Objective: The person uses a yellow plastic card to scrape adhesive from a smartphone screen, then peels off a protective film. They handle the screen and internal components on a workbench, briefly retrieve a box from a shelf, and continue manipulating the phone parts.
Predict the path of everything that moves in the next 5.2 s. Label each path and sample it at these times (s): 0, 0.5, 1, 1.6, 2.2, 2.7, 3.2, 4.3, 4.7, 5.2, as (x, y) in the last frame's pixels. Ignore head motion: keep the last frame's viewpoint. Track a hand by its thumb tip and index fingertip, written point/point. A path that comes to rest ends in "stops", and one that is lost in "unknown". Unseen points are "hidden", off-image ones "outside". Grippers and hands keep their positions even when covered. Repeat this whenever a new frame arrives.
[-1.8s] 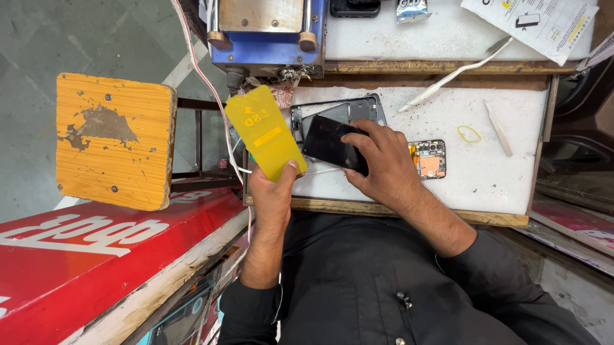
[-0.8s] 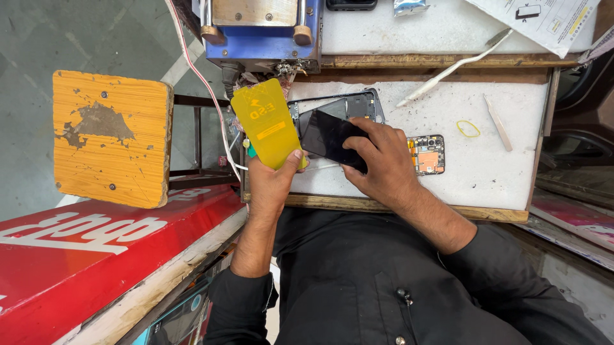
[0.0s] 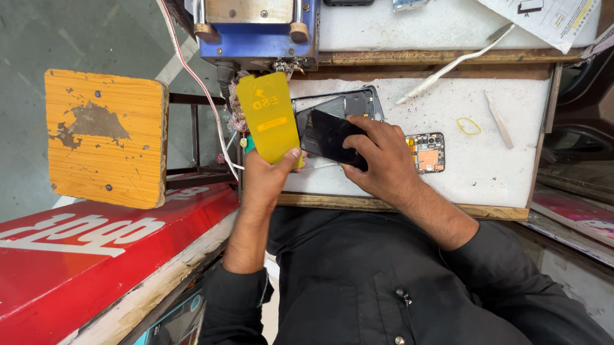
yellow plastic card: (270, 121) (272, 125) (284, 127) (296, 124) (299, 122) (275, 128) (289, 134) (287, 128) (305, 134) (286, 122)
cracked phone screen: (343, 141) (345, 145) (345, 148) (348, 148) (347, 148) (339, 148) (342, 153) (338, 149) (335, 161) (339, 145)
left hand: (299, 151)/(301, 146) (302, 154)/(303, 152) (307, 156)/(309, 154) (316, 156)/(310, 147) (312, 151)/(314, 143) (287, 144)/(291, 144) (292, 149)/(294, 145) (281, 133)/(278, 140) (293, 131)/(277, 140) (277, 133)/(277, 136)
right hand: (346, 167)/(349, 145) (344, 170)/(337, 134) (339, 168)/(323, 124) (340, 169)/(330, 129) (333, 172)/(327, 126) (350, 175)/(348, 123) (356, 177)/(341, 129) (349, 174)/(356, 124) (350, 185)/(346, 133) (344, 171)/(357, 122)

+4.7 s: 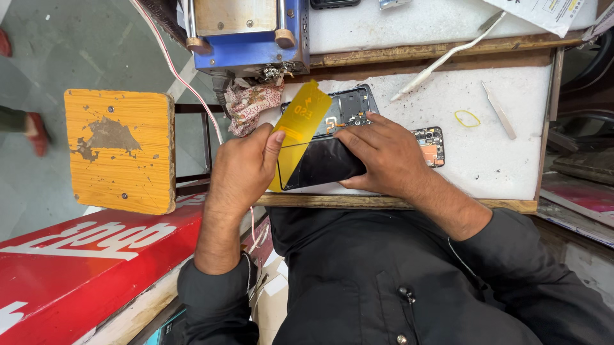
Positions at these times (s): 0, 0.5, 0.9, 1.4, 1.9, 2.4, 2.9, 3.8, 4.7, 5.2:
yellow plastic card: (296, 134) (276, 124) (285, 127) (298, 129) (307, 124) (288, 118) (302, 124) (286, 143) (291, 165) (297, 174)
cracked phone screen: (328, 160) (331, 143) (332, 141) (329, 157) (329, 155) (330, 122) (339, 120) (328, 142) (335, 158) (338, 167)
left hand: (282, 132)/(269, 142) (267, 134)/(269, 138) (277, 138)/(275, 146) (287, 130)/(272, 146) (297, 121)/(279, 135) (283, 139)/(284, 145) (307, 142)/(302, 144) (289, 153)/(277, 153) (292, 170)/(298, 167) (296, 176)/(303, 172)
right hand: (345, 183)/(337, 131) (339, 169)/(348, 119) (337, 166)/(350, 119) (338, 176)/(339, 131) (341, 175)/(341, 130) (333, 147)/(355, 102) (337, 146)/(363, 103) (334, 169)/(347, 117) (330, 201)/(325, 161) (322, 194)/(318, 146)

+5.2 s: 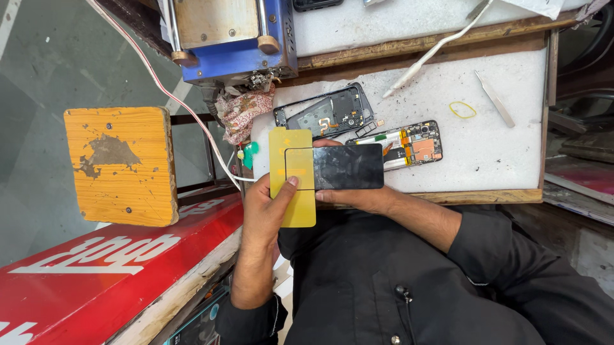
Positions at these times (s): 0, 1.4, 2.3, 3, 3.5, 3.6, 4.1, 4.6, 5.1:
yellow plastic card: (293, 177) (295, 181) (297, 179) (303, 178) stops
left hand: (292, 179)/(299, 175) (297, 186)/(303, 181) (300, 185)/(306, 179) (307, 186)/(312, 181) (309, 184)/(314, 179) (309, 184)/(315, 178) (310, 184)/(315, 178) (311, 184)/(315, 179) (309, 182)/(315, 174)

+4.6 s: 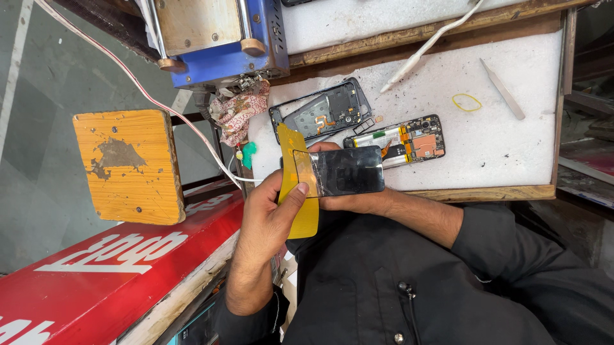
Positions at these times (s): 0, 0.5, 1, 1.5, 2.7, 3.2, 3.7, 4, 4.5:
yellow plastic card: (297, 180) (298, 180) (298, 177) (287, 163) (281, 166) (277, 168) (259, 142) (268, 143) (268, 143)
cracked phone screen: (339, 172) (339, 172) (340, 170) (331, 157) (316, 157) (313, 159) (319, 145) (319, 152) (322, 158)
left hand: (304, 187)/(310, 181) (302, 185)/(309, 176) (303, 183)/(311, 175) (289, 166)/(300, 158) (283, 171)/(295, 162) (274, 173)/(287, 162) (254, 152)/(236, 136) (303, 200)/(281, 118) (321, 188)/(300, 128)
right hand: (314, 201)/(310, 151) (312, 202)/(310, 150) (315, 201)/(310, 149) (323, 205)/(305, 180) (308, 178)/(307, 151) (307, 179)/(309, 154) (319, 170)/(333, 137) (324, 176)/(338, 139) (329, 189)/(328, 152)

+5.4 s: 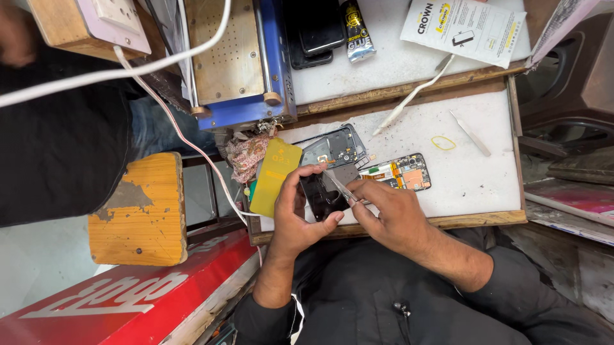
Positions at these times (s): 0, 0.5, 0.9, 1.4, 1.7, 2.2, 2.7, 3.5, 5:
cracked phone screen: (338, 190) (336, 192) (346, 195) (354, 195) (357, 197) (356, 195) (358, 195) (355, 197) (357, 187)
left hand: (341, 213)/(314, 169) (341, 216)/(313, 168) (358, 224)/(323, 171) (363, 220)/(331, 174) (363, 219)/(330, 175) (367, 215)/(334, 168) (369, 213)/(336, 175) (357, 219)/(337, 169) (348, 214)/(336, 166)
right hand: (355, 203)/(358, 198) (357, 201)/(357, 196) (349, 199)/(358, 192) (365, 193)/(361, 179) (369, 193)/(363, 179) (361, 195)/(356, 172) (370, 190)/(362, 183) (366, 196)/(368, 194) (374, 184)/(376, 193)

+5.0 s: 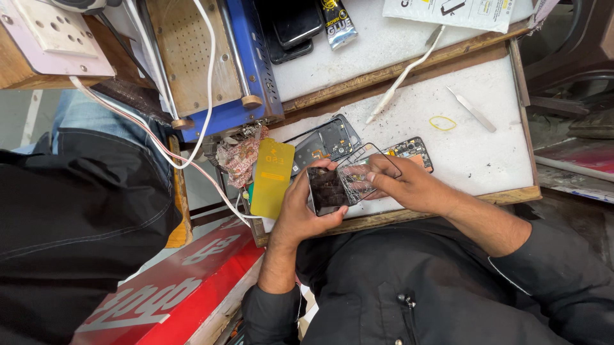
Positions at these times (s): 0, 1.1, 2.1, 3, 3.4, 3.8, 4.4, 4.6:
cracked phone screen: (352, 180) (345, 176) (361, 178) (367, 188) (367, 185) (361, 180) (368, 190) (365, 188)
left hand: (346, 210)/(327, 161) (339, 207)/(316, 160) (347, 206)/(325, 164) (356, 211)/(328, 172) (351, 210)/(330, 168) (349, 208)/(331, 162) (361, 206)/(343, 164) (359, 204)/(337, 167)
right hand: (371, 175)/(374, 184) (370, 168)/(371, 175) (385, 180)/(389, 192) (391, 193)/(390, 205) (392, 185)/(388, 189) (384, 179)/(386, 173) (367, 198)/(369, 188) (369, 191)/(370, 182)

